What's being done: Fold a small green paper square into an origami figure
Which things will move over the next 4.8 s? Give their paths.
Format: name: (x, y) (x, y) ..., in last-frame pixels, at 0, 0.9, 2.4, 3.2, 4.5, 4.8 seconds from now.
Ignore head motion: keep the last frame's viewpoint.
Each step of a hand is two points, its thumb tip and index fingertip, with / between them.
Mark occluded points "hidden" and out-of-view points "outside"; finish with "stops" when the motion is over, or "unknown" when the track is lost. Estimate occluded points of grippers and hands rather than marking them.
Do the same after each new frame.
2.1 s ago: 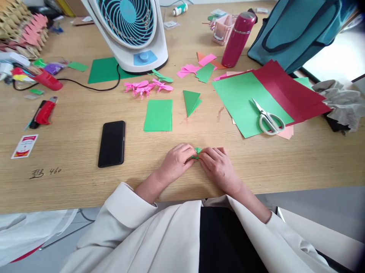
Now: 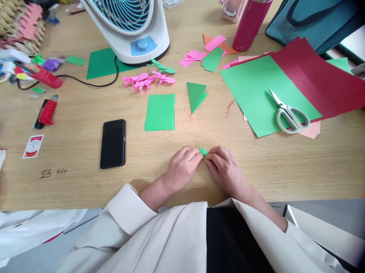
right hand: (207, 159)/(205, 162) (208, 158)/(208, 161) (221, 166)/(213, 162) (217, 160)/(209, 157) (215, 156)/(215, 160) (216, 156)/(215, 160)

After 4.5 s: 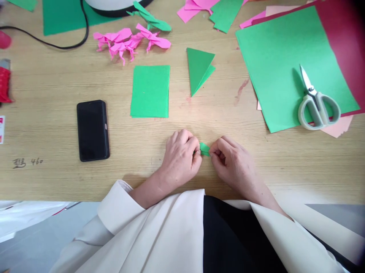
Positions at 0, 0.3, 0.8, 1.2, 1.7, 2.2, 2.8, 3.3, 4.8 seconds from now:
left hand: (197, 150)/(197, 153) (196, 151)/(196, 152) (196, 149)/(196, 151) (195, 148)/(194, 148) (189, 166)/(202, 154) (191, 171)/(195, 152) (191, 172)/(194, 153) (197, 177)/(201, 154) (203, 180)/(203, 153)
right hand: (216, 153)/(215, 158) (217, 153)/(215, 158) (215, 153)/(205, 154) (215, 156)/(202, 152) (216, 160)/(202, 153) (217, 161)/(202, 153) (215, 161)/(202, 152) (214, 160)/(202, 153) (232, 170)/(220, 164)

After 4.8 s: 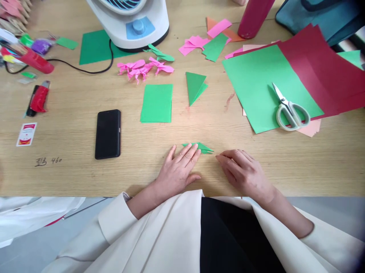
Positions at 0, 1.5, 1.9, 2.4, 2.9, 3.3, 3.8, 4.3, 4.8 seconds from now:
small green folded origami paper: (199, 147) (199, 146) (199, 147) (200, 133) (202, 124) (199, 125) stops
left hand: (201, 176)/(200, 152) (199, 176)/(200, 152) (197, 151)/(200, 145) (211, 139)/(203, 136) (212, 127)/(202, 126) (207, 126)/(198, 129) (208, 128)/(200, 131) (205, 126)/(196, 130) (206, 128)/(197, 132)
right hand: (225, 163)/(214, 159) (210, 166)/(204, 153) (211, 167)/(204, 153) (222, 144)/(215, 138) (206, 128)/(209, 134) (203, 129)/(207, 133) (206, 130)/(209, 137) stops

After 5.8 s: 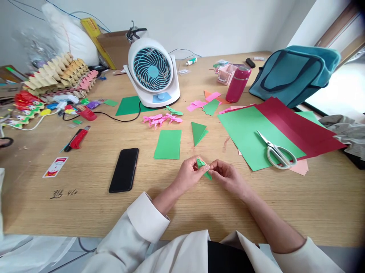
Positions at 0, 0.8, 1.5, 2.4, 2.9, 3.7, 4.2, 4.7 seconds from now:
small green folded origami paper: (203, 167) (203, 168) (201, 169) (204, 169) (205, 169) (206, 170) (208, 177) (209, 177)
left hand: (210, 166)/(204, 170) (211, 167)/(205, 170) (210, 166)/(206, 170) (209, 168)/(207, 169) (208, 168)/(206, 168) (203, 168)/(202, 170) (207, 174)/(208, 177) (206, 174)/(205, 177)
right hand: (208, 170)/(209, 173) (207, 169)/(208, 173) (207, 169)/(209, 172) (209, 169)/(211, 173) (209, 170)/(212, 173) (214, 166)/(213, 162) (211, 173)/(210, 170) (213, 178)/(212, 176)

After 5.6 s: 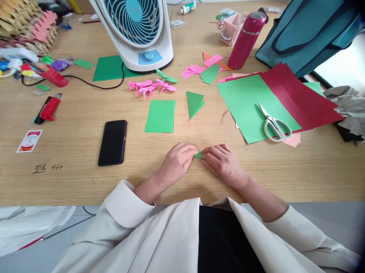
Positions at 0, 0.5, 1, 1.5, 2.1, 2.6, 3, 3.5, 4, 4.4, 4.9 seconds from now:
left hand: (193, 153)/(200, 153) (199, 159)/(200, 159) (197, 158)/(197, 162) (199, 156)/(199, 157) (193, 155)/(194, 158) (193, 156)/(193, 158) (192, 156)/(193, 157) (192, 155)/(192, 157) (191, 155)/(192, 157) (190, 155)/(190, 157) (186, 158)/(193, 153)

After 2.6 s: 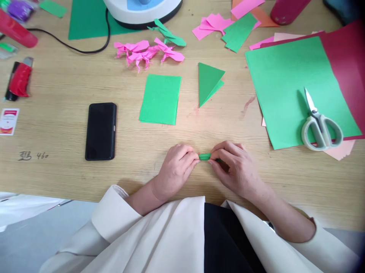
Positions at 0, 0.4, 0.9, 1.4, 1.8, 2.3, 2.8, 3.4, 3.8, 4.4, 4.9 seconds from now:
small green folded origami paper: (205, 157) (204, 156) (204, 156) (203, 156) (202, 156) (202, 157) (208, 156) (209, 157) (208, 156) (210, 155) (214, 157)
left hand: (197, 160)/(198, 162) (197, 159)/(197, 161) (197, 158)/(197, 160) (196, 157)/(196, 159) (194, 157)/(194, 159) (189, 163)/(198, 156) (202, 178)/(208, 159) (205, 179)/(208, 159) (205, 180)/(208, 159) (210, 184)/(209, 159) (216, 197)/(211, 160)
right hand: (213, 160)/(213, 162) (214, 159)/(213, 161) (214, 158)/(211, 159) (214, 157)/(209, 160) (214, 158)/(209, 161) (215, 157)/(209, 160) (219, 159)/(213, 160) (219, 160)/(215, 161) (216, 158)/(215, 162) (215, 157)/(214, 162) (231, 167)/(219, 165)

